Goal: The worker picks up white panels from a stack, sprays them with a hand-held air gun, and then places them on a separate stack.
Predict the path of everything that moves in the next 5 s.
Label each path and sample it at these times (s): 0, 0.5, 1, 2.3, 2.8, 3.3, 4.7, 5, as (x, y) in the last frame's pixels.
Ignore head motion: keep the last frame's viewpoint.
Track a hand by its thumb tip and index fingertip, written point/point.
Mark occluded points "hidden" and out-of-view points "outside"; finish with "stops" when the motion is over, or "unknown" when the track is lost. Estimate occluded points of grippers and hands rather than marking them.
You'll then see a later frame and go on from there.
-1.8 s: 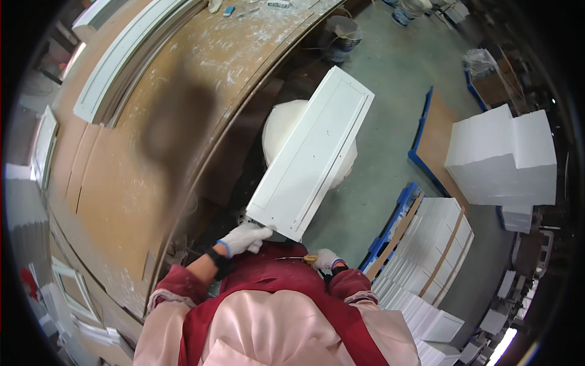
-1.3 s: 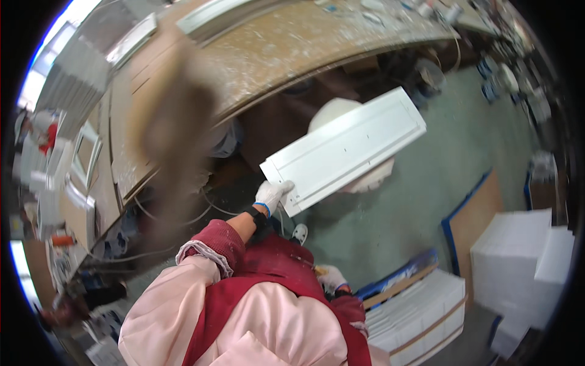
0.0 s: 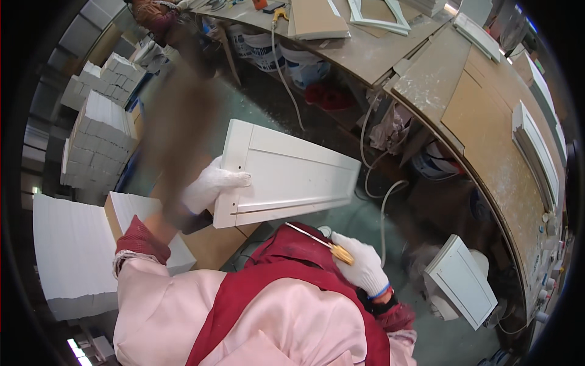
white cabinet door panel: (294, 176) (274, 192) (266, 210) (297, 222) (293, 226) (309, 230) (387, 262) (329, 264)
yellow-handled metal tool: (331, 246) (324, 212) (343, 222) (329, 250) (354, 236) (352, 230) (401, 286) (371, 268)
left hand: (248, 181)/(256, 161) (225, 195)/(224, 186) (198, 224)/(197, 218) (263, 231)/(262, 220) (256, 237)/(250, 222) (280, 248)/(272, 226) (313, 274)/(333, 269) (300, 272)/(305, 270)
right hand: (336, 252)/(337, 236) (328, 225)/(325, 221) (348, 234)/(347, 231) (333, 257)/(327, 246) (349, 249)/(351, 246) (346, 243)/(346, 234) (388, 292)/(393, 280) (375, 280)/(373, 268)

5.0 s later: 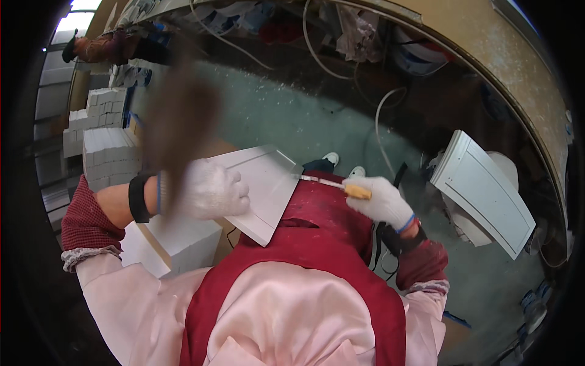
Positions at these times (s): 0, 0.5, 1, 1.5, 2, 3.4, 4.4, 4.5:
white cabinet door panel: (259, 188) (259, 189) (271, 193) (281, 167) (318, 96) hidden hidden hidden
white cabinet door panel: (485, 192) (485, 192) (485, 192) (485, 192) (485, 192) (485, 192) (489, 204) (486, 208)
yellow-handled metal tool: (344, 187) (317, 179) (340, 181) (386, 180) (406, 218) hidden (391, 199) (391, 205)
left hand: (224, 201)/(230, 199) (222, 213)/(228, 209) (240, 204)/(247, 197) (256, 173)/(255, 157) (167, 120)/(172, 94) unknown
right hand: (351, 201)/(347, 187) (334, 191)/(331, 188) (345, 199)/(344, 190) (376, 195)/(379, 189) (392, 218)/(396, 214) (389, 186)/(386, 192) (382, 204)/(383, 204) (383, 209)/(384, 208)

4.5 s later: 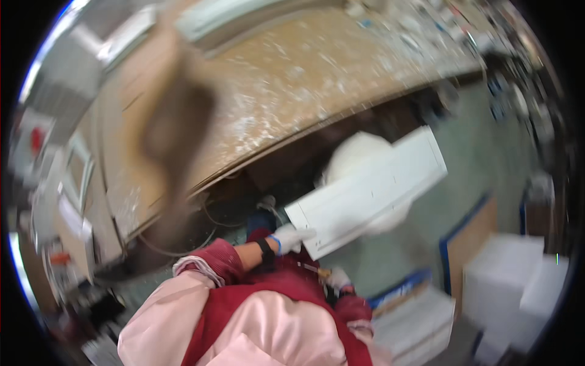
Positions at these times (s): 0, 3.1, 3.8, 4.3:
white cabinet door panel: (370, 192) outside outside outside
yellow-handled metal tool: (318, 270) (251, 279) (273, 356) (292, 326)
left hand: (311, 234)/(308, 238) outside outside outside
right hand: (316, 279)/(317, 275) (264, 280)/(263, 275) (281, 357)/(272, 355) (303, 325)/(296, 322)

